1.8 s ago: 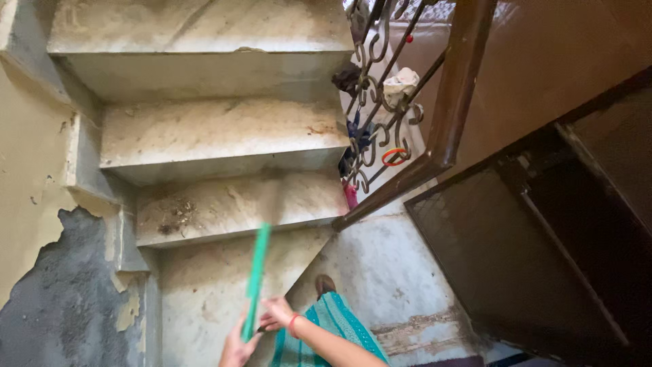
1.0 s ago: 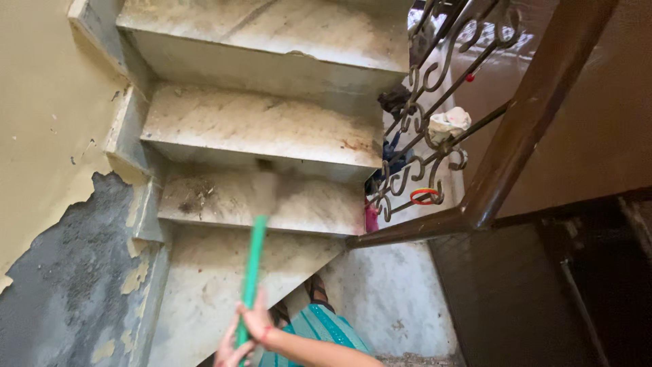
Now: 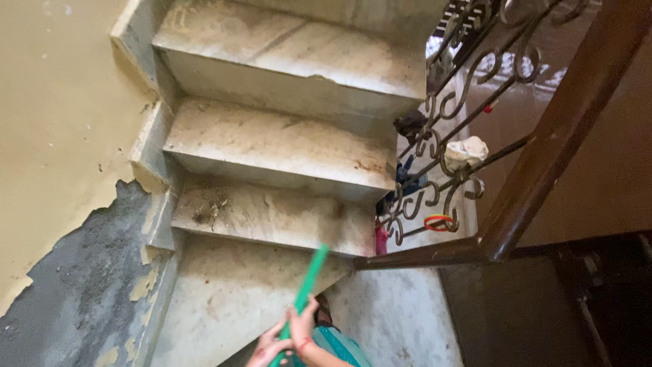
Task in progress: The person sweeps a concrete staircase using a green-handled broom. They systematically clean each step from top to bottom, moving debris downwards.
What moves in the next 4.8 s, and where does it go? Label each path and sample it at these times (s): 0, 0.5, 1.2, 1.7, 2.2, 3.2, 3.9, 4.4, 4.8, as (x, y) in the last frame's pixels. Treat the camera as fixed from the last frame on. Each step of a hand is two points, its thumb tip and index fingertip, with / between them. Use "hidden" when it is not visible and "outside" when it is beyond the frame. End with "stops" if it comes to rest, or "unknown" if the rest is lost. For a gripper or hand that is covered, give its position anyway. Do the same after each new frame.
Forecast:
green-handled grass broom: (310, 278) (267, 267) (300, 265) (262, 250) (307, 254) (265, 230) (255, 249) (262, 245) (250, 234)
left hand: (295, 342)/(289, 311) (266, 310)/(259, 288) (293, 298)/(290, 278) (271, 297)/(272, 281) (308, 300)/(316, 293) (312, 286)/(316, 281) (304, 300)/(309, 295) (303, 300)/(307, 294) (298, 303)/(303, 297)
right hand: (291, 305)/(310, 291) (253, 280)/(270, 263) (287, 271)/(304, 259) (262, 275)/(271, 250) (333, 288)/(324, 261) (279, 252)/(276, 231) (283, 268)/(266, 246) (299, 262)/(271, 248) (271, 249)/(252, 233)

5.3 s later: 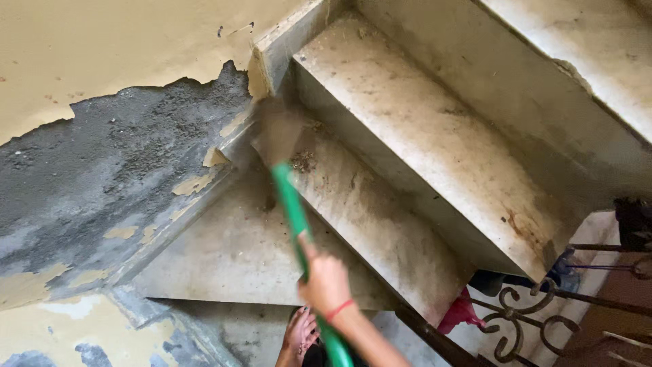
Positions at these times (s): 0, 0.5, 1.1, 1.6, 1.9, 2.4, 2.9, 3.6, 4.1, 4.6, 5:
green-handled grass broom: (298, 222) (304, 213) (260, 221) (276, 221) (247, 274) (241, 260) (256, 231) (250, 259) (252, 229) (270, 211) (269, 255)
left hand: (307, 306)/(312, 301) (304, 311)/(311, 304) (250, 252)/(271, 245) (275, 223)/(271, 214) (254, 281)/(239, 265) (245, 263)/(229, 250) (258, 228)/(242, 215) (258, 262)/(236, 250) (256, 229)/(238, 216) (273, 214)/(254, 203) (277, 270)/(257, 251)
right hand: (309, 280)/(304, 234) (300, 250)/(311, 214) (264, 245)/(268, 240) (277, 247)/(281, 239) (256, 315)/(259, 297) (251, 294)/(254, 274) (261, 258)/(267, 244) (266, 292)/(267, 275) (260, 259)/(265, 244) (279, 242)/(284, 231) (281, 301)/(284, 281)

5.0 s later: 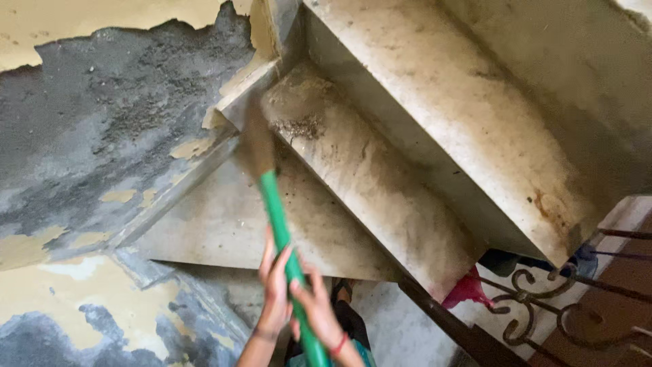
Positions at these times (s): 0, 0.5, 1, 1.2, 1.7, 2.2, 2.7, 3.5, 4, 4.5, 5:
green-handled grass broom: (282, 234) (258, 258) (263, 226) (336, 212) (344, 204) (358, 173) (366, 172) (317, 220) (354, 231) (355, 193) (361, 197)
left hand: (289, 250)/(269, 228) (267, 269)/(249, 250) (267, 229)/(249, 211) (342, 233)/(328, 214) (364, 224)/(352, 213) (361, 209)/(339, 207) (339, 225)/(338, 226) (307, 234)/(323, 235) (311, 244)/(313, 247) (316, 240)/(317, 245) (308, 249)/(312, 250)
right hand: (294, 283)/(297, 262) (273, 294)/(279, 271) (275, 270)/(279, 243) (341, 251)/(351, 227) (360, 243)/(356, 213) (365, 210)/(362, 181) (373, 203)/(366, 179) (336, 269)/(328, 235) (370, 278)/(364, 240) (362, 232)/(362, 200) (366, 241)/(370, 207)

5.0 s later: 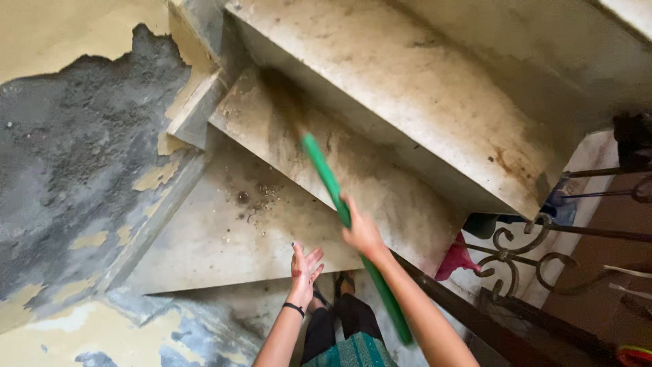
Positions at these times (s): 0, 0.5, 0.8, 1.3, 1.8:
green-handled grass broom: (332, 188) (303, 217) (316, 220) (334, 238) (331, 240)
left hand: (294, 249)/(301, 248) (286, 253)/(295, 255) (285, 257)/(296, 259) (288, 265)/(301, 268) (290, 259)/(303, 263)
right hand: (346, 231)/(343, 196) (324, 257)/(319, 222) (335, 264)/(329, 227) (351, 287)/(348, 249) (350, 286)/(346, 249)

